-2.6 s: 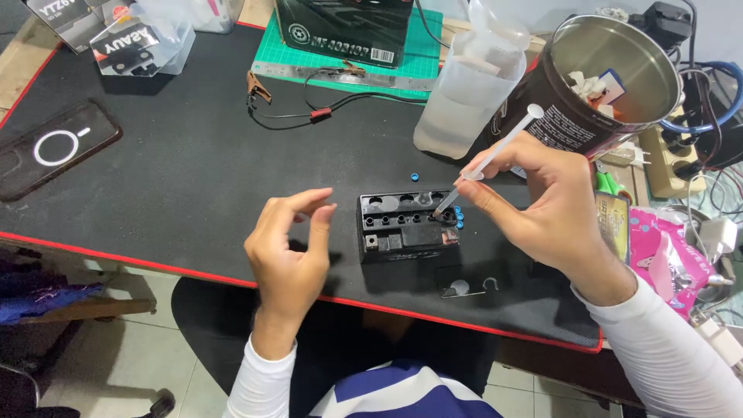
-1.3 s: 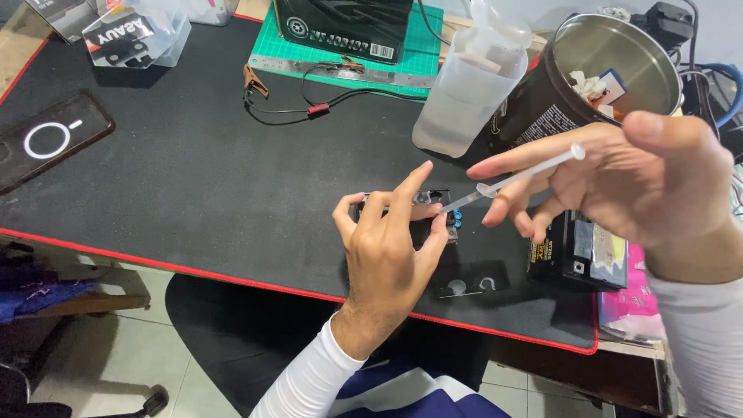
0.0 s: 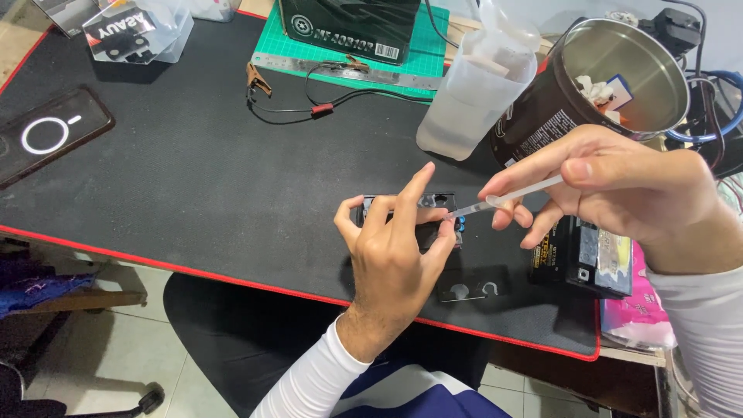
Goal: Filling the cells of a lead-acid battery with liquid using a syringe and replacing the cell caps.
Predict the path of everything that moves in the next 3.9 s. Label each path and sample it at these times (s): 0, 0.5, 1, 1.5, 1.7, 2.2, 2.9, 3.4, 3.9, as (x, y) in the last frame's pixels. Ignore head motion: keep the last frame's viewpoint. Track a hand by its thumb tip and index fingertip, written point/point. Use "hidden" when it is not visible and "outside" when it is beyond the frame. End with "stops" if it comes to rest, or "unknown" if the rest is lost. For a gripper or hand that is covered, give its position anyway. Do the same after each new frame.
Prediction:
thin clear plastic syringe: (495, 201) (493, 201) (492, 202) (486, 204) (483, 204) (479, 191) (477, 194) (481, 195) (491, 196)
right hand: (574, 174)/(486, 193) (549, 185)/(484, 194) (533, 193)/(484, 195) (514, 200)/(484, 199) (511, 199)/(486, 196) (500, 186)/(502, 164) (489, 181)/(502, 186) (495, 177)/(520, 206) (530, 168)/(554, 200)

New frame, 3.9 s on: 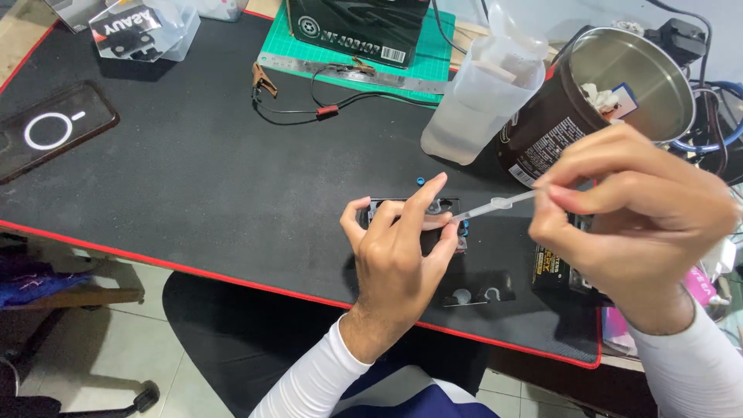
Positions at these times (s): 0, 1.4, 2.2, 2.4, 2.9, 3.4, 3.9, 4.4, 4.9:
thin clear plastic syringe: (499, 203) (501, 208) (489, 207) (503, 206) (484, 212) (498, 216) (506, 203) (530, 196) (517, 193)
left hand: (447, 214)/(441, 182) (446, 215)/(444, 184) (447, 219)/(444, 183) (447, 215)/(443, 185) (445, 218)/(441, 183) (457, 224)/(445, 186) (449, 247)/(489, 202) (388, 254)/(365, 177) (337, 224)/(316, 174)
right hand: (540, 177)/(564, 209) (534, 182)/(567, 221) (509, 187)/(538, 220) (564, 176)/(591, 216) (497, 202)/(523, 228) (484, 220)/(479, 205) (484, 205)/(480, 205) (547, 172)/(529, 190) (544, 169)/(520, 185)

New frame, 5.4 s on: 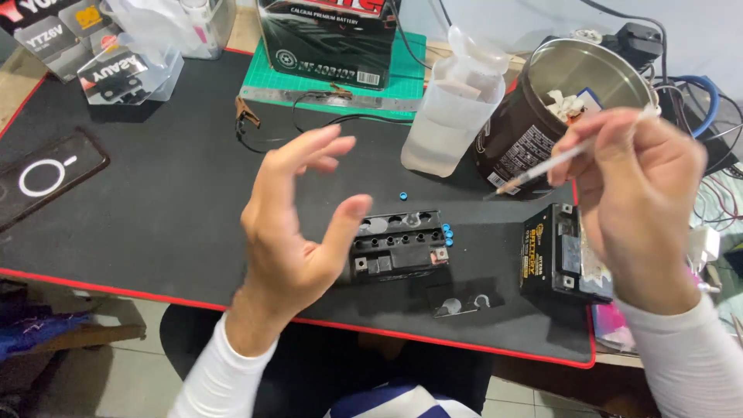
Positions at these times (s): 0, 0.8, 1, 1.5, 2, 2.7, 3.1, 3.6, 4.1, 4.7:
left hand: (363, 195)/(334, 139) (494, 25)/(459, 58) (480, 30)/(457, 59) (432, 37)/(451, 62) (423, 23)/(446, 54) (419, 9)/(445, 37) outside outside outside/(469, 1) outside
right hand: (608, 117)/(571, 137) (476, 55)/(488, 71) (471, 55)/(484, 72) (461, 59)/(476, 63) (463, 59)/(474, 65) (461, 60)/(473, 68) (461, 61)/(466, 64) (463, 62)/(470, 55) (462, 63)/(471, 59) (460, 62)/(476, 67)

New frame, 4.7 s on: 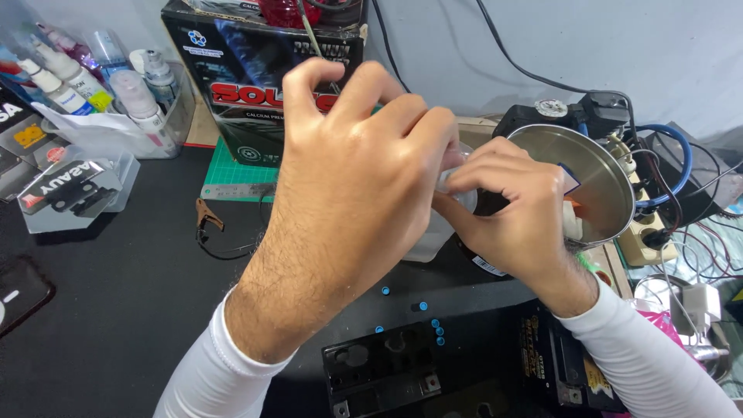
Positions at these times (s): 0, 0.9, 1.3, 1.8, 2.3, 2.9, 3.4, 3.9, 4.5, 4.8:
left hand: (436, 117)/(412, 163) (389, 138)/(419, 163) (417, 106)/(433, 163) (388, 136)/(417, 170) (388, 122)/(413, 152) (400, 115)/(424, 148) (457, 128)/(438, 127) (420, 119)/(429, 149) (407, 122)/(415, 144) (419, 120)/(408, 153)
right hand: (423, 187)/(441, 196) (445, 180)/(442, 189) (465, 174)/(461, 198) (445, 176)/(459, 181) (466, 164)/(453, 165) (438, 184)/(440, 184) (444, 176)/(458, 194) (454, 180)/(444, 192) (435, 177)/(441, 184) (439, 180)/(441, 179)

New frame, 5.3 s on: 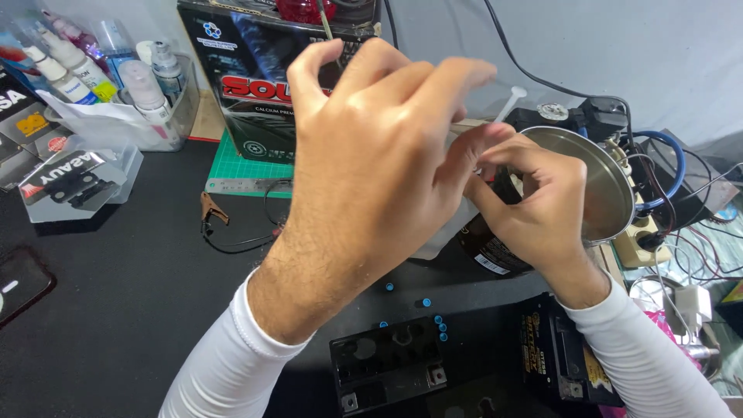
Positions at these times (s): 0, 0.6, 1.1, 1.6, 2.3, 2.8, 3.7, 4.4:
thin clear plastic syringe: (488, 137) (490, 143) (531, 130) (544, 136) (595, 157) (566, 377) (514, 359) (497, 380)
left hand: (504, 124)/(477, 84) (462, 112)/(458, 56) (449, 107)/(453, 48) (459, 121)/(471, 58) (597, 309)/(675, 283) outside/(309, 389) outside/(289, 354) outside/(292, 350)
right hand: (464, 170)/(473, 173) (465, 151)/(477, 150) (506, 137)/(517, 139) (520, 140)/(530, 140) (573, 160)/(584, 163) (537, 383)/(542, 379) (495, 361)/(501, 362) (477, 383)/(467, 364)

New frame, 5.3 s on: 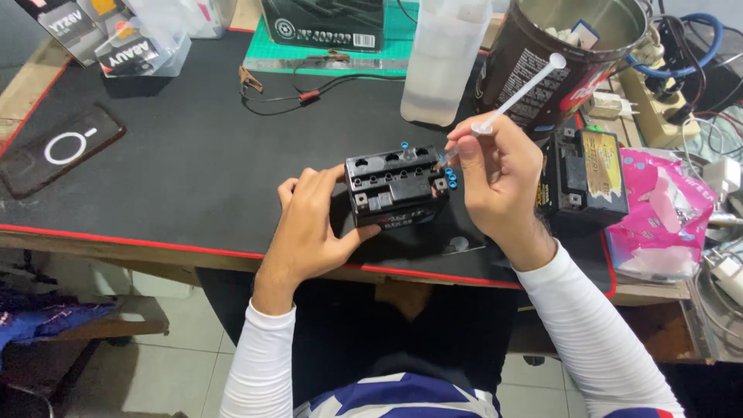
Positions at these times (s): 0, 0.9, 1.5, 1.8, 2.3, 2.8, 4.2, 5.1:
thin clear plastic syringe: (484, 128) (490, 124) (506, 121) (493, 142) stops
left hand: (380, 234)/(353, 173) (517, 75)/outside (516, 94)/(567, 52) (508, 76)/(566, 75) (511, 99)/(553, 75) (516, 147)/(550, 88) (500, 113)/(521, 86) (496, 102)/(496, 103)
right hand: (462, 134)/(448, 140) (472, 131)/(453, 147) (465, 145)/(451, 140) (466, 153)/(468, 165) (469, 151)/(463, 157) (470, 145)/(455, 157) (484, 147)/(488, 171) (480, 147)/(484, 171)

